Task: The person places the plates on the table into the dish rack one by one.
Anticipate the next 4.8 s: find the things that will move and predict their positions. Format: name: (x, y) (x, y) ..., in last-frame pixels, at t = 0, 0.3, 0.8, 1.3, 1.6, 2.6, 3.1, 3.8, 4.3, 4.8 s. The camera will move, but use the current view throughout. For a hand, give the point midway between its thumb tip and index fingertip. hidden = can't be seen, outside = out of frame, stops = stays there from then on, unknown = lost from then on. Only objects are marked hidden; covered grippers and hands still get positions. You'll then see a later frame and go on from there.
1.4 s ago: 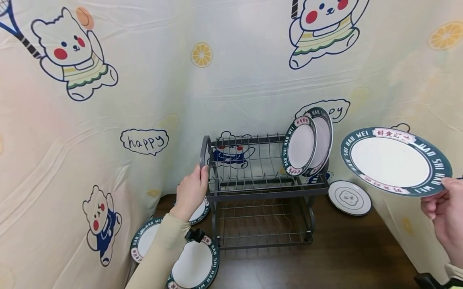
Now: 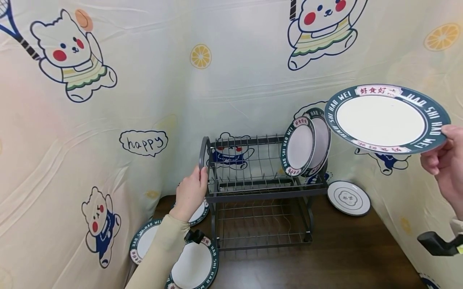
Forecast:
white plate with green lettered rim: (386, 119) (378, 109) (355, 97) (332, 96) (317, 103) (298, 124) (293, 132) (289, 138) (290, 140) (290, 143)
right hand: (427, 129) (418, 115) (394, 94) (365, 91) (346, 95) (319, 109) (311, 116) (302, 121) (299, 123) (299, 126)

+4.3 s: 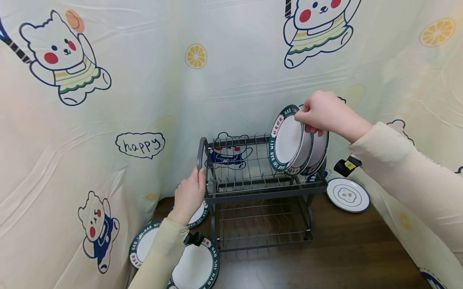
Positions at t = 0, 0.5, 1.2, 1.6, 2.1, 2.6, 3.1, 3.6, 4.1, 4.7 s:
white plate with green lettered rim: (288, 139) (289, 142) (285, 145) stops
right hand: (297, 121) (297, 124) (291, 126) (288, 129) (288, 124) (290, 126) (292, 125) (299, 122) (313, 131) (345, 158)

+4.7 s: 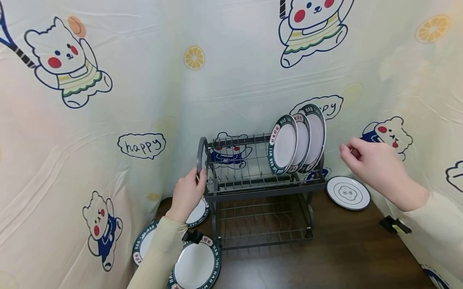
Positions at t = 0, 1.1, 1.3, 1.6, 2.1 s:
right hand: (341, 154) (361, 179) (361, 183) (361, 186) (360, 194)

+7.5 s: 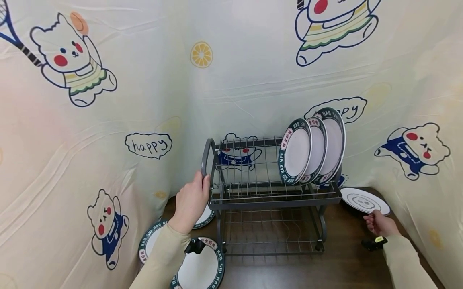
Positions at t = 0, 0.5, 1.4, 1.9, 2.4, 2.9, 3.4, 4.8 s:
white plate with thin dark rim and center emblem: hidden (369, 200) (378, 196) (387, 190) (397, 181) (408, 170) hidden (411, 105)

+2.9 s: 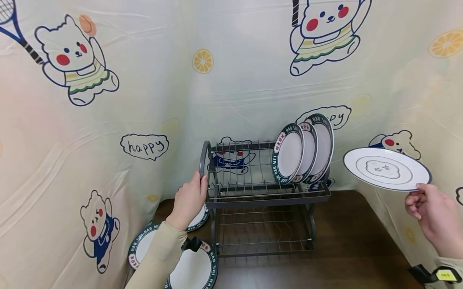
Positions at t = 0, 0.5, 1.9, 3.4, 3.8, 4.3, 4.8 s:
white plate with thin dark rim and center emblem: (386, 169) hidden (388, 112) (314, 116) (301, 119) (293, 131) (283, 142)

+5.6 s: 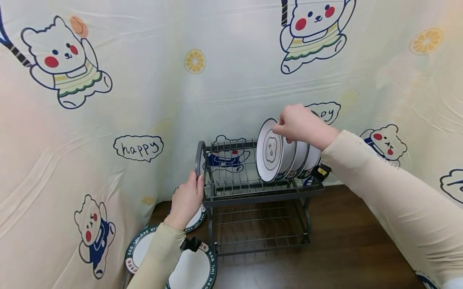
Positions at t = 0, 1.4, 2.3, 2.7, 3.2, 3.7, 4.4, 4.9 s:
left hand: (195, 181) (195, 181) (195, 181) (195, 181) (196, 181) (196, 182) (193, 186) (178, 203)
right hand: (276, 133) (275, 133) (289, 126) (313, 139) (330, 171) (323, 189) (318, 190) (318, 189)

